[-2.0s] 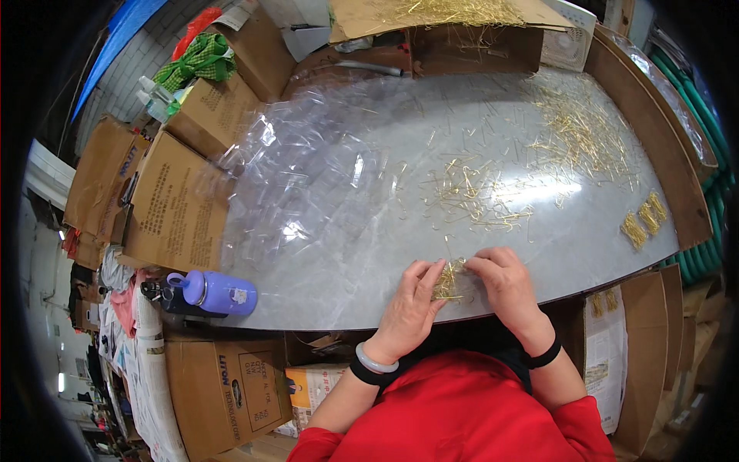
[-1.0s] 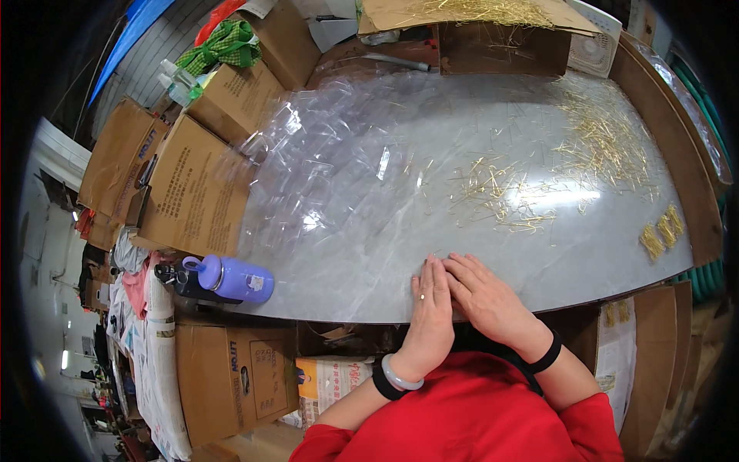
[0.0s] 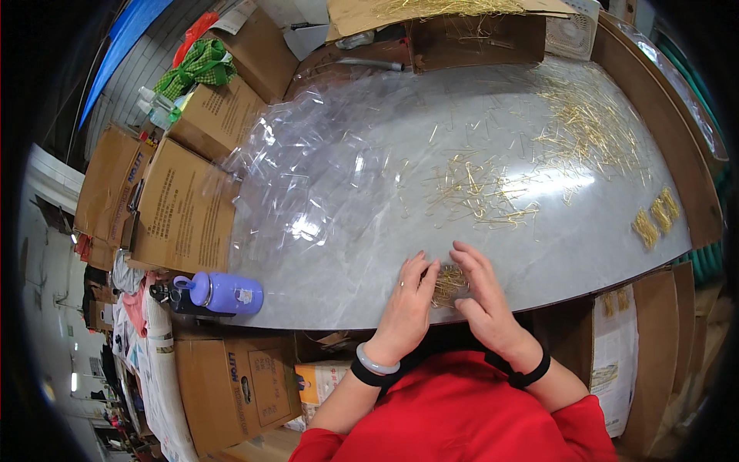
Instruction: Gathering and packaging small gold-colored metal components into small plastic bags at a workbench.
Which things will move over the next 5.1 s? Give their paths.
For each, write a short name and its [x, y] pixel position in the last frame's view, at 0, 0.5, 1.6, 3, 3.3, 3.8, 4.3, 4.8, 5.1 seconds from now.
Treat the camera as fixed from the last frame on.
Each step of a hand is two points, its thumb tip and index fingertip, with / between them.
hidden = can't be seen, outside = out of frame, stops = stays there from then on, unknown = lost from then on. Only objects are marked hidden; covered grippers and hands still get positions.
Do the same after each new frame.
bunch of gold pins: [448, 285] [452, 283] hidden [433, 294] [433, 295] [435, 294] [438, 287] [444, 279] [445, 276]
left hand: [425, 295]/[435, 261] [439, 305]/[441, 263] [432, 302]/[433, 256] [425, 307]/[430, 270] [422, 307]/[423, 282] [418, 310]/[419, 286] [348, 216]/[334, 213] [360, 254]/[362, 257] [395, 341]/[390, 347]
right hand: [465, 300]/[457, 252] [456, 300]/[452, 257] [449, 304]/[435, 276] [466, 297]/[446, 284] [467, 296]/[446, 279] [461, 299]/[445, 277] [464, 291]/[446, 272] [468, 283]/[455, 268] [467, 282]/[455, 266]

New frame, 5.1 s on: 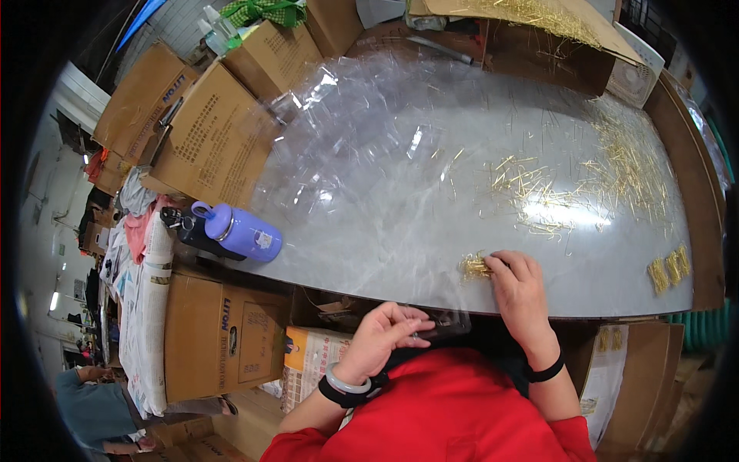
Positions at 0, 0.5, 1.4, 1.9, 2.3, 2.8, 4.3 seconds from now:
bunch of gold pins: [477, 267] [477, 265] [472, 268] [445, 325] [449, 312] [481, 278] [491, 280]
small clear plastic tray: [445, 322] [460, 328] [451, 339] [445, 329] [455, 313] [482, 277] [490, 279]
left hand: [413, 321]/[406, 325] [435, 331]/[426, 336] [436, 332]/[431, 328] [439, 336]/[450, 311] [446, 325]/[456, 286] [471, 291]/[463, 245] [480, 294]/[484, 255]
right hand: [496, 278]/[490, 259] [498, 278]/[495, 255] [490, 284]/[484, 262] [472, 340]/[459, 323] [473, 331]/[459, 316] [504, 282]/[499, 266] [515, 273]/[512, 265]

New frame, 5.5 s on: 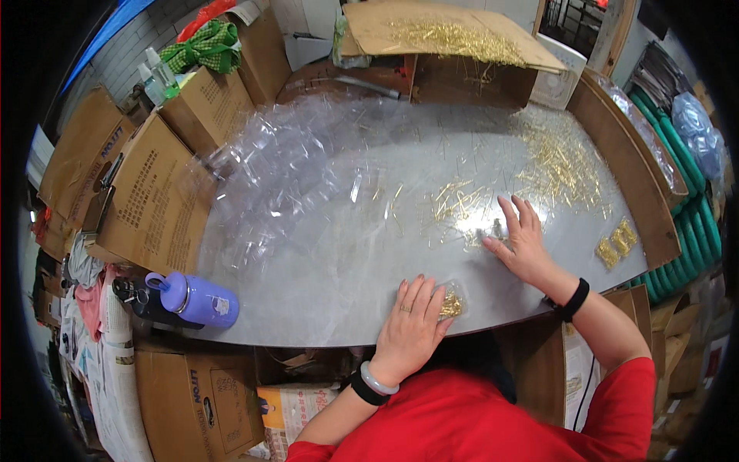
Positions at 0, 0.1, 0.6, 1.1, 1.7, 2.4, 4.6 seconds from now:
bunch of gold pins: [448, 304] [447, 305] [401, 293] [376, 287] stops
small clear plastic tray: [447, 300] [446, 302] [398, 292] [375, 286] stops
bunch of gold pins: [471, 216] [472, 213] [466, 244] [474, 267] [464, 281] [470, 288] [474, 294]
left hand: [445, 320]/[439, 288] [446, 320]/[440, 288] [401, 308]/[392, 273] [446, 327]/[443, 294] [463, 320]/[447, 270] [462, 314]/[451, 274] [463, 321]/[455, 277]
right hand: [481, 245]/[495, 203] [477, 243]/[492, 199] [451, 274]/[458, 234] [473, 303]/[473, 255] [480, 303]/[478, 279] [508, 295]/[509, 282] [498, 311]/[501, 284]

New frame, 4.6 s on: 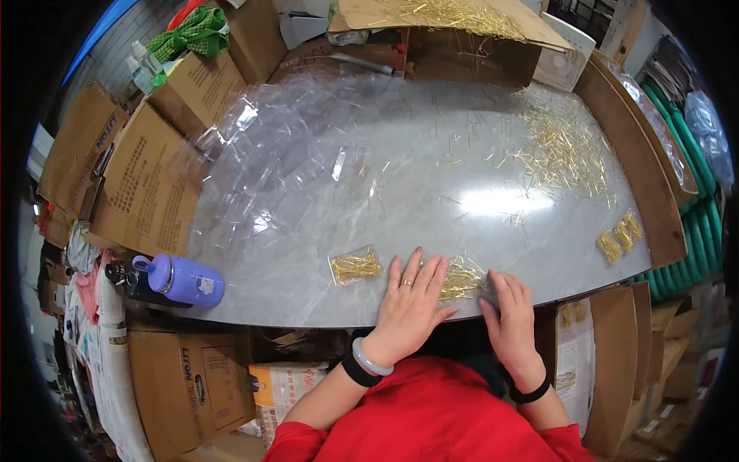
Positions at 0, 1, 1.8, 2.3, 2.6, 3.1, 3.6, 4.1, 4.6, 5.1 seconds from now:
bunch of gold pins: [460, 280] hidden [445, 244] [450, 232] hidden hidden hidden [437, 276] [458, 279] [462, 279]
left hand: [449, 307]/[441, 260] [459, 281]/[445, 241] [433, 264]/[428, 233] [442, 261]/[433, 223] [442, 258]/[441, 221] [439, 257]/[442, 225] [458, 279]/[467, 249] [433, 301]/[424, 259] [449, 302]/[444, 259] [453, 303]/[455, 264]
right hand: [487, 299]/[491, 270] [464, 285]/[458, 254] [455, 254]/[446, 226] [462, 233]/[452, 204] [457, 232]/[449, 207] [459, 234]/[450, 214] [460, 238]/[453, 223] [450, 278]/[438, 260] [487, 279]/[491, 258] [476, 287]/[475, 277]

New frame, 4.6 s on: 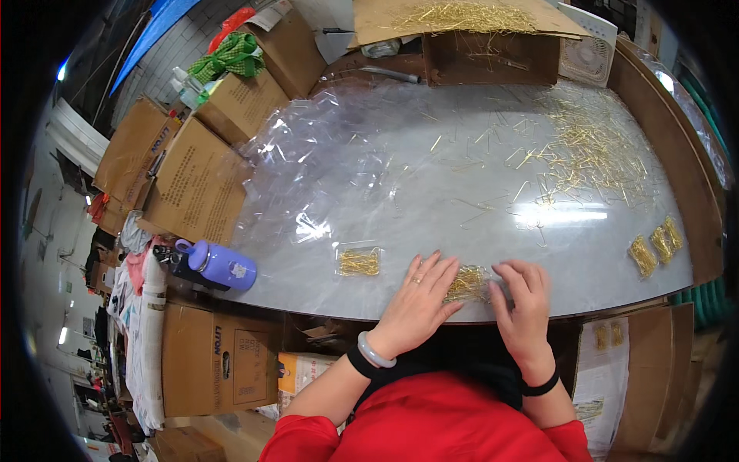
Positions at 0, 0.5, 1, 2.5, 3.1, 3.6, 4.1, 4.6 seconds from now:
bunch of gold pins: [359, 262] [359, 262] [359, 262] [359, 262] [359, 262] [359, 262] [359, 262] [364, 293]
small clear plastic tray: [359, 261] [359, 261] [359, 261] [359, 261] [359, 261] [359, 261] [359, 261] [364, 293]
bunch of gold pins: [466, 282] [471, 282] [459, 288] [468, 281] [470, 286] [457, 284] [444, 283] [447, 285]
left hand: [458, 305]/[455, 261] [462, 307]/[465, 266] [454, 309]/[448, 251] [452, 308]/[454, 260] [457, 302]/[460, 266] [447, 297]/[456, 257] [329, 262]/[323, 251] [350, 296]/[351, 295]
right hand: [497, 284]/[500, 262] [485, 292]/[483, 281] [461, 302]/[464, 256] [483, 298]/[482, 262] [478, 302]/[485, 261] [469, 301]/[461, 271] stops

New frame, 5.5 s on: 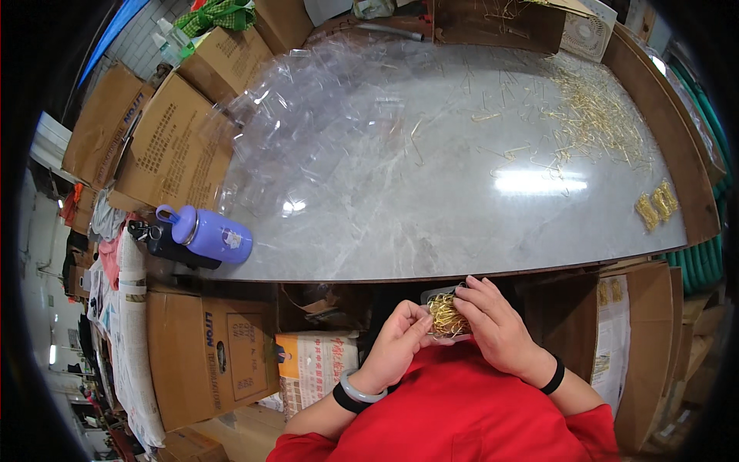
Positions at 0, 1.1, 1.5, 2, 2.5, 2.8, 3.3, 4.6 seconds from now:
bunch of gold pins: [445, 318] [469, 254] [470, 254] [472, 255] [473, 255] [471, 256] [470, 250] [463, 249]
small clear plastic tray: [447, 315] [471, 255] [473, 254] [473, 254] [474, 254] [471, 256] [470, 249] [463, 249]
bunch of gold pins: [448, 311] [472, 252] [472, 253] [474, 253] [475, 252] [474, 255] [473, 250] [465, 247]
left hand: [426, 315]/[427, 316] [465, 270]/[452, 236] [467, 272]/[456, 236] [469, 272]/[461, 235] [469, 272]/[461, 235] [470, 274]/[457, 238] [469, 269]/[460, 234] [466, 265]/[450, 226]
right hand: [473, 318]/[458, 297] [504, 265]/[503, 231] [503, 255]/[501, 227] [507, 257]/[507, 233] [504, 257]/[507, 251] [501, 256]/[503, 251] [476, 271]/[490, 227] [481, 252]/[486, 210]

